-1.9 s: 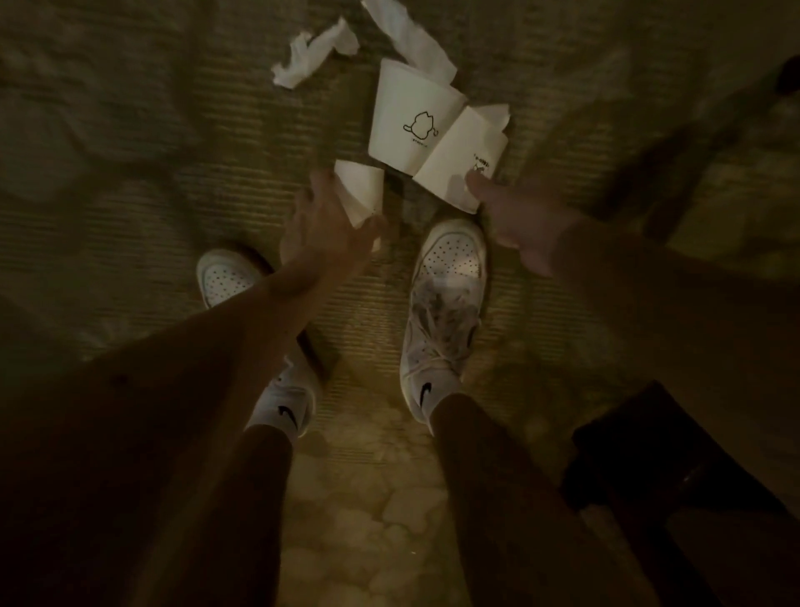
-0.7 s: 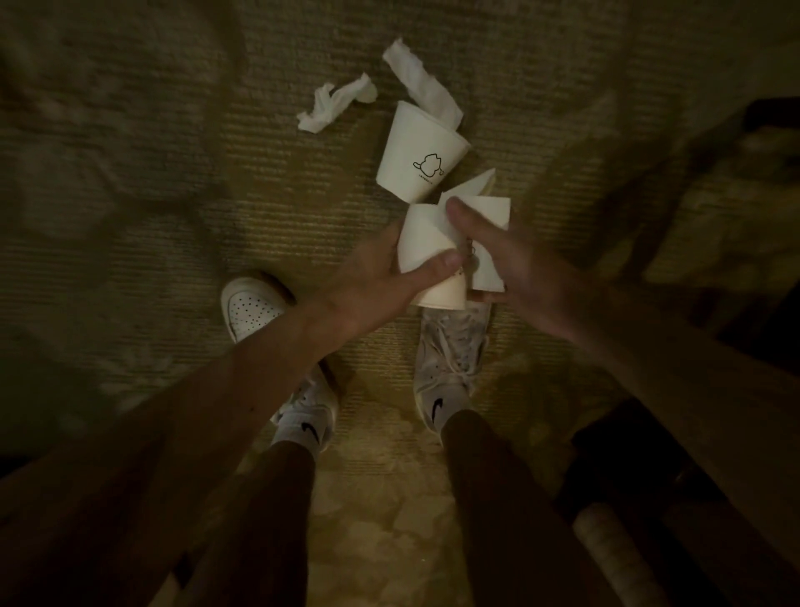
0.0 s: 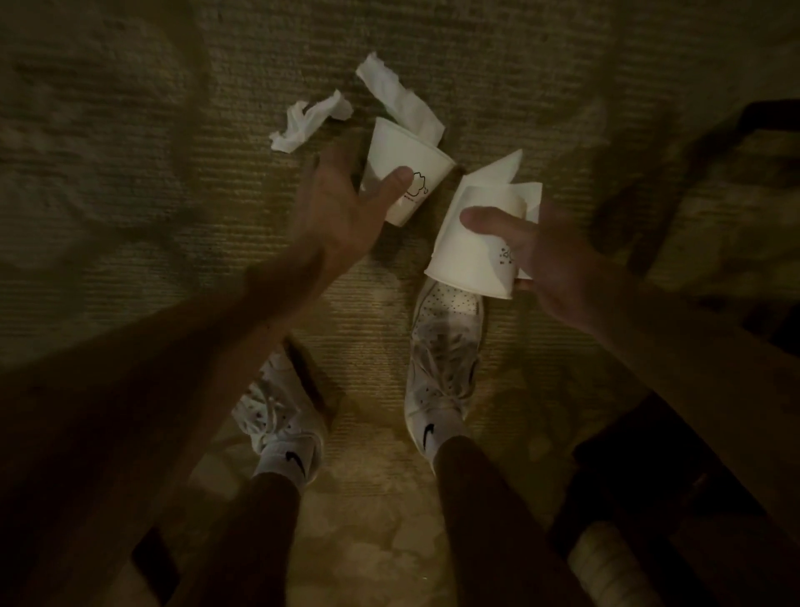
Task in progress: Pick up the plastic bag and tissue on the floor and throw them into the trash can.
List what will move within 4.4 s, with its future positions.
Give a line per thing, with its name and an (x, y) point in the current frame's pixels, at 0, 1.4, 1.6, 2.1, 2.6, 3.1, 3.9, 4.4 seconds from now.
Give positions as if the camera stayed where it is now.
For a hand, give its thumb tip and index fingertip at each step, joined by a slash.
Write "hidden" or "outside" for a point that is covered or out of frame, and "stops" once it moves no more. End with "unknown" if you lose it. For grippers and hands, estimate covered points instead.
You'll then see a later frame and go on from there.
white paper cup with small print: (476, 244) (464, 222) (476, 219) (484, 248) (486, 292) hidden hidden hidden
white paper cup with cat drawing: (404, 170) (384, 188) (397, 170) (379, 180) (355, 244) hidden hidden hidden
flattened white paper cup: (528, 207) (517, 179) (529, 178) (536, 213) (568, 247) hidden hidden hidden
long folded white tissue: (400, 99) (400, 99) (400, 99) (390, 152) (332, 173) hidden hidden hidden
left hand: (408, 165)/(356, 149) (376, 225)/(392, 133) (379, 205)/(439, 80) (399, 211)/(369, 143) (402, 229)/(360, 207) unknown
right hand: (458, 213)/(481, 199) (448, 185)/(478, 172) (463, 184)/(488, 171) (476, 219)/(493, 204) (481, 255)/(480, 227) unknown

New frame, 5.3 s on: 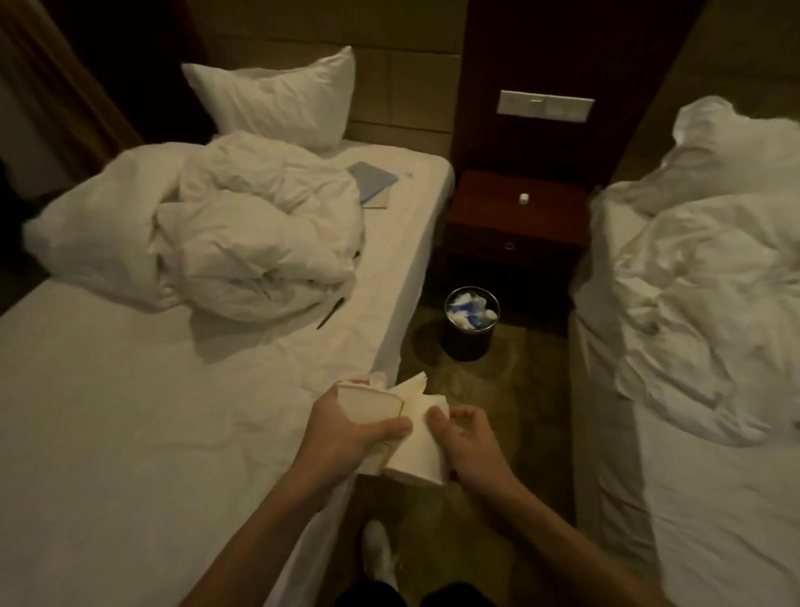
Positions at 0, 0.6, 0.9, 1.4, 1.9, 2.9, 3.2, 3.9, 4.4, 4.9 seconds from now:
white paper cup with small print: (421, 444) (490, 304) (513, 271) (494, 305) (483, 314) (478, 325) (475, 322) (475, 322) (475, 322) hidden
white paper cup with cat drawing: (371, 423) (472, 253) (499, 238) (479, 289) (473, 289) (468, 308) (460, 295) (460, 295) (460, 295) hidden
long folded white tissue: (378, 379) (474, 262) (491, 249) hidden hidden hidden hidden hidden hidden hidden
left hand: (411, 424)/(373, 385) (491, 276)/(470, 278) (500, 254)/(486, 254) (472, 295)/(464, 297) (469, 297)/(461, 291) (468, 318)/(461, 311) (464, 301)/(462, 299) (499, 185)/(488, 174) (607, 152)/(586, 151) (648, 568)/(622, 514)
right hand: (428, 409)/(439, 408) (493, 292)/(503, 298) (516, 263)/(524, 267) (495, 297)/(503, 306) (484, 305)/(494, 317) (476, 321)/(489, 327) (478, 312)/(490, 319) (511, 205)/(514, 208) (584, 202)/(593, 209) (599, 595)/(586, 604)

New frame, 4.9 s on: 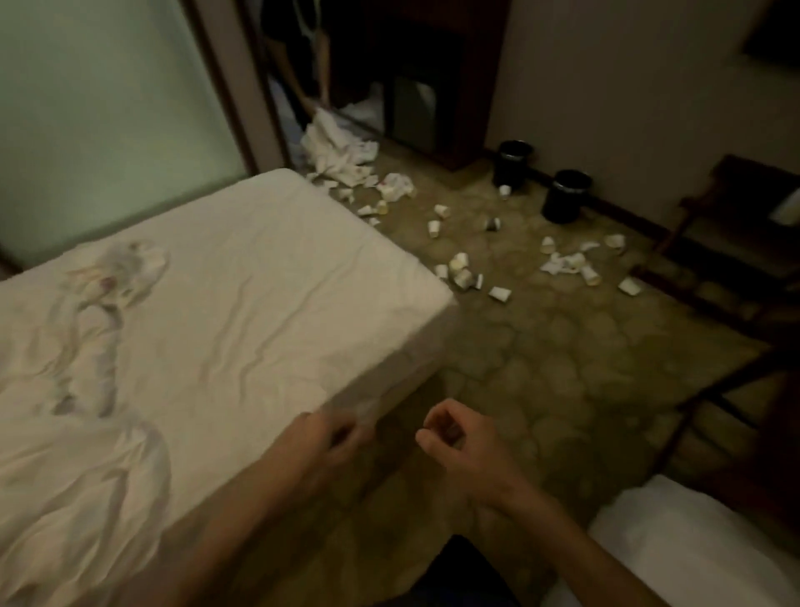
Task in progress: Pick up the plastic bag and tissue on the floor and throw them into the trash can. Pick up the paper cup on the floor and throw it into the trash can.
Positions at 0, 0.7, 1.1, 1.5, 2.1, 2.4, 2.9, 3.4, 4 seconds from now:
white smiley paper cup: (500, 294) (500, 294) (500, 294) (500, 294) (500, 294) (503, 293) (511, 276) (539, 229) (574, 245)
left hand: (371, 422)/(354, 457) (507, 252)/(500, 261) (531, 222)/(530, 230) (534, 221)/(536, 225) (508, 280)/(504, 285) (502, 292)/(495, 293) (515, 268)/(503, 273) (545, 220)/(538, 231) (576, 229)/(567, 240)
right hand: (415, 432)/(425, 434) (532, 276)/(534, 280) (557, 234)/(556, 236) (556, 232)/(555, 234) (521, 285)/(521, 281) (508, 291)/(517, 297) (513, 273)/(514, 277) (537, 226)/(536, 231) (571, 241)/(571, 245)

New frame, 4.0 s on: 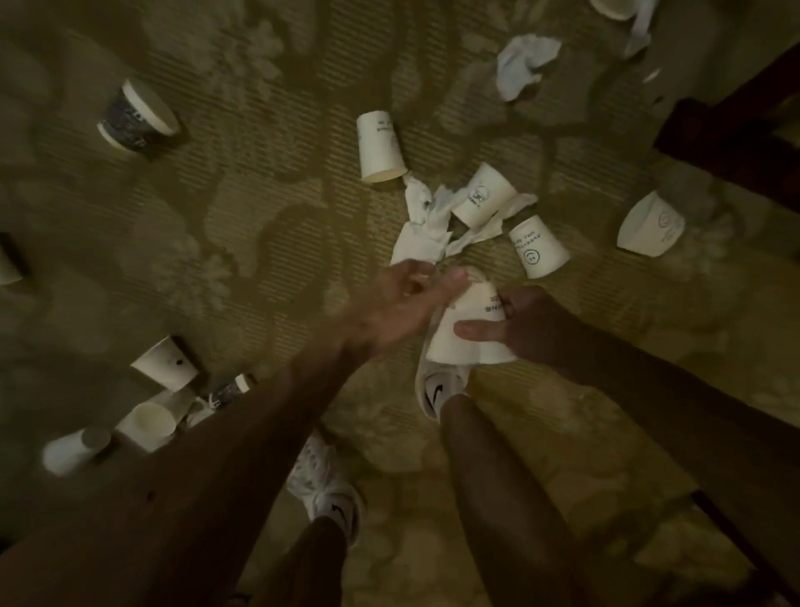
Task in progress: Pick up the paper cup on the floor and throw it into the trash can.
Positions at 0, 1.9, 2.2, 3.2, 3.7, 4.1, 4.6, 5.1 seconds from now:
white smiley paper cup: (472, 325) hidden (547, 150) (572, 152) (566, 159) (566, 133) (572, 131) (512, 67)
large crumpled white tissue: (422, 228) (444, 205) (427, 217) (489, 215) (480, 209) (512, 85) (500, 100) (457, 91)
small crumpled white tissue: (525, 64) (525, 64) (525, 64) (525, 64) (525, 64) (541, 56) (523, 87) outside
thin white tissue scrap: (495, 223) (495, 223) (495, 223) (517, 207) hidden hidden hidden hidden
left hand: (465, 269)/(439, 269) (445, 212)/(448, 193) (450, 220)/(432, 210) (504, 221)/(530, 190) (504, 207)/(485, 198) (549, 48)/(519, 55) (539, 76)/(529, 57) (535, 11)/(515, 25)

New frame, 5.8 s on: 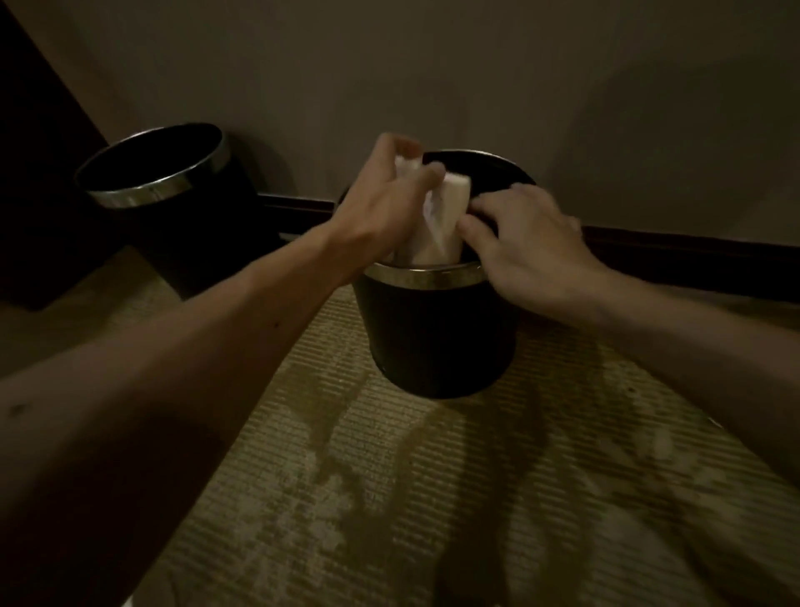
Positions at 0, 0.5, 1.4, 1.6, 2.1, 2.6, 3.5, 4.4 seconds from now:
white paper cup with cartoon figure: outside outside outside outside outside outside outside (422, 250)
white smiley paper cup: outside outside outside outside outside outside outside (435, 185)
white smiley paper cup: outside outside outside outside outside outside outside (490, 192)
left hand: (438, 158)/(425, 147) (459, 262)/(438, 265) outside outside outside outside outside (463, 168)/(435, 140)
right hand: (459, 211)/(454, 221) (525, 345)/(510, 323) outside outside outside outside outside (492, 208)/(500, 188)

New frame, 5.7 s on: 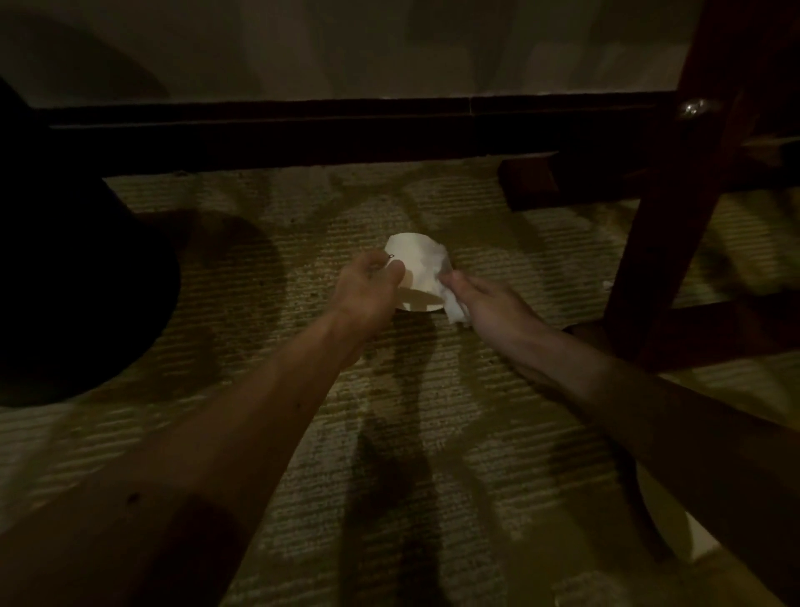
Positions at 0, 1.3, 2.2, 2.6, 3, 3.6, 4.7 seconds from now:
squashed white smiley paper cup: (675, 516) (675, 516) (675, 510) (675, 510) (634, 519) outside hidden
wide white paper cup: (414, 272) (556, 491) (554, 533) (518, 546) (511, 548) outside hidden
white tissue strip: (451, 294) (673, 450) (668, 462) (651, 439) (672, 502) hidden hidden
left hand: (400, 258)/(390, 251) (604, 487)/(575, 453) (623, 557)/(575, 484) (581, 560)/(539, 488) (575, 573)/(517, 465) outside unknown
right hand: (448, 264)/(429, 281) (691, 455)/(689, 438) (650, 562)/(660, 466) (672, 572)/(656, 440) (625, 563)/(625, 459) outside outside

